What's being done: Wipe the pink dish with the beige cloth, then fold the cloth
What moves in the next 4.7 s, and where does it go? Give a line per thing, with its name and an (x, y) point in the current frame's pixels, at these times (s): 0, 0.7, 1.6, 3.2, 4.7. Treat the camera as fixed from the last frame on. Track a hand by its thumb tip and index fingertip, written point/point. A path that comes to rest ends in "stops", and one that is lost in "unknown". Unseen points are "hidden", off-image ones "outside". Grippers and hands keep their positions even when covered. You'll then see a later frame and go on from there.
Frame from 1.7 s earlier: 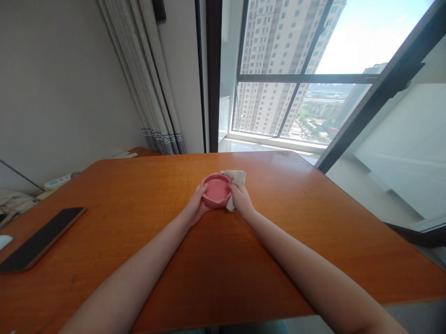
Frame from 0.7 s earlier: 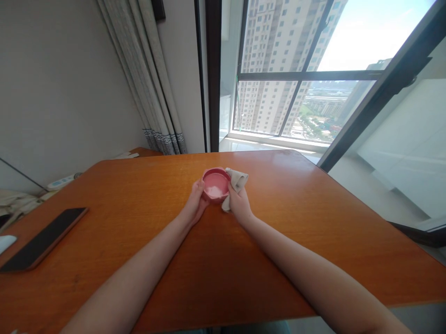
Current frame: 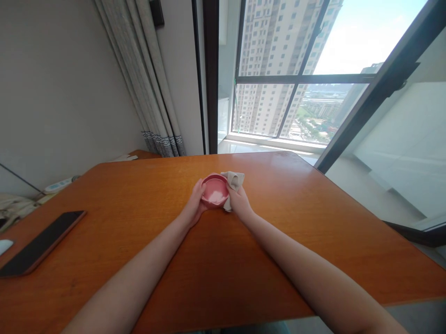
pink dish: (215, 191) (212, 191) (215, 187) (204, 189) (211, 188)
beige cloth: (234, 183) (232, 187) (236, 187) (223, 193) (229, 191)
left hand: (207, 185)/(207, 178) (208, 188)/(205, 181) (201, 184)/(205, 182) (196, 188)/(196, 183) (205, 187)/(199, 182)
right hand: (225, 182)/(223, 175) (225, 185)/(223, 175) (227, 185)/(228, 176) (215, 190)/(215, 183) (225, 185)/(222, 181)

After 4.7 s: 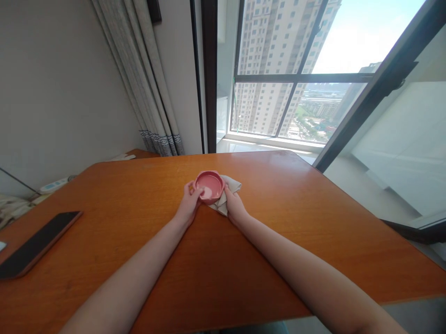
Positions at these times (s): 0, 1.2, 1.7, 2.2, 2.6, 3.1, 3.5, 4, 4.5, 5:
pink dish: (210, 187) (209, 194) (190, 181) (230, 185) (283, 176) (288, 178) stops
beige cloth: (227, 190) (229, 188) (211, 203) (219, 210) (215, 198) (215, 198) (215, 199) (216, 202) (218, 203) (213, 202)
left hand: (203, 186)/(198, 182) (200, 185)/(198, 184) (179, 180)/(184, 176) (209, 187)/(212, 182) (227, 224)/(228, 213) (224, 216)/(225, 215) (220, 210)/(221, 210) (205, 193)/(205, 196) (212, 198)/(209, 197) (194, 190)/(192, 191)
right hand: (224, 184)/(221, 181) (225, 184)/(223, 181) (217, 188)/(217, 186) (240, 179)/(234, 172) (294, 175)/(294, 169) (299, 178)/(300, 173) (298, 178)/(299, 174) (235, 180)/(231, 174) (230, 186)/(226, 183) (226, 195)/(226, 192)

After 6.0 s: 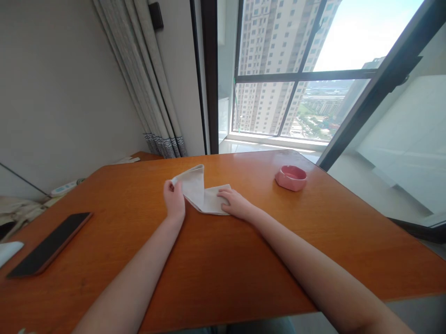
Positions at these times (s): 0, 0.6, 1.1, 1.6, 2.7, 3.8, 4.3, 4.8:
beige cloth: (203, 195) (224, 193) (224, 199) (214, 198) (217, 189) (203, 194) (208, 198) (291, 215)
left hand: (179, 183)/(177, 188) (208, 195)/(212, 191) (193, 190)/(191, 193) (193, 186)/(195, 177) (186, 188)/(183, 185) (219, 205)/(219, 201) (195, 189)/(192, 185) (198, 195)/(196, 187)
right hand: (222, 206)/(216, 197) (229, 193)/(232, 183) (233, 190)/(234, 188) (231, 190)/(229, 186) (230, 188)/(237, 185) (223, 199)/(218, 195) (214, 206)/(215, 210) (305, 223)/(308, 219)

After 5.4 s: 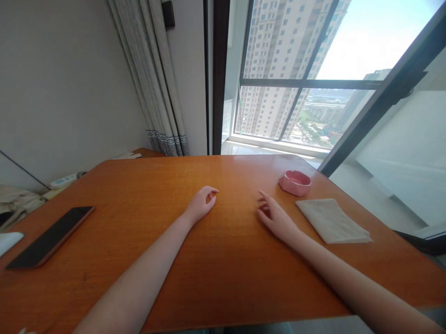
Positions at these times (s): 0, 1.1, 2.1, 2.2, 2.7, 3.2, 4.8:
pink dish: (295, 183) (295, 183) (296, 181) (295, 180) (221, 185) (187, 174) (133, 192)
left hand: (215, 198)/(219, 194) (223, 204)/(220, 210) (221, 203)/(222, 206) (221, 203)/(222, 206) (224, 206)/(228, 190) (197, 187)/(188, 186) (169, 184)/(168, 173)

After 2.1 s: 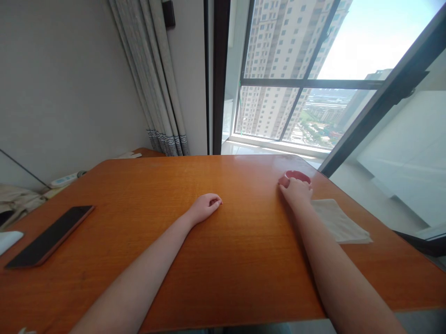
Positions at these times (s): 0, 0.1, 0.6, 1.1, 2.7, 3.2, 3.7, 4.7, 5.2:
pink dish: (295, 181) (295, 179) (220, 184) (186, 174) (132, 191) stops
beige cloth: (335, 222) (335, 222) (335, 222) (335, 222) (335, 222) (268, 221) (192, 221) (123, 231) (123, 231)
left hand: (220, 202)/(222, 206) (220, 203)/(222, 206) (223, 206)/(227, 190) (196, 186)/(187, 185) (169, 184)/(168, 173) (202, 190)/(208, 189) (210, 220)/(209, 202) (227, 201)/(225, 199) (227, 201)/(230, 201)
right hand: (281, 184)/(289, 184) (282, 183)/(288, 185) (219, 203)/(218, 199) (227, 197)/(226, 190) (280, 184)/(281, 177) (262, 205)/(261, 202) (249, 189)/(244, 187) (241, 191)/(237, 191) (229, 198)/(224, 194)

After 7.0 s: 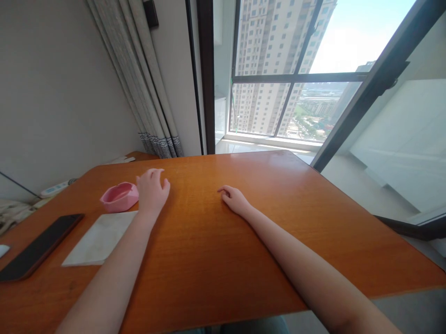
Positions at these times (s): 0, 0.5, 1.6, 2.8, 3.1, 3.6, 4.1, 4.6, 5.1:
pink dish: (120, 197) (122, 195) (210, 190) hidden hidden (204, 189) (204, 189) (196, 189) (191, 191)
beige cloth: (100, 238) (100, 238) (100, 238) (195, 192) (203, 194) (223, 180) (219, 190) (213, 193) (209, 191)
left hand: (167, 180)/(165, 171) (140, 196)/(132, 196) (220, 203)/(216, 197) (184, 185)/(187, 181) (197, 192)/(196, 193) (191, 193)/(193, 199) (194, 191)/(193, 191) (197, 196)/(191, 180) (191, 193)/(187, 181)
right hand: (225, 195)/(218, 193) (225, 197)/(218, 196) (222, 187)/(224, 186) unknown

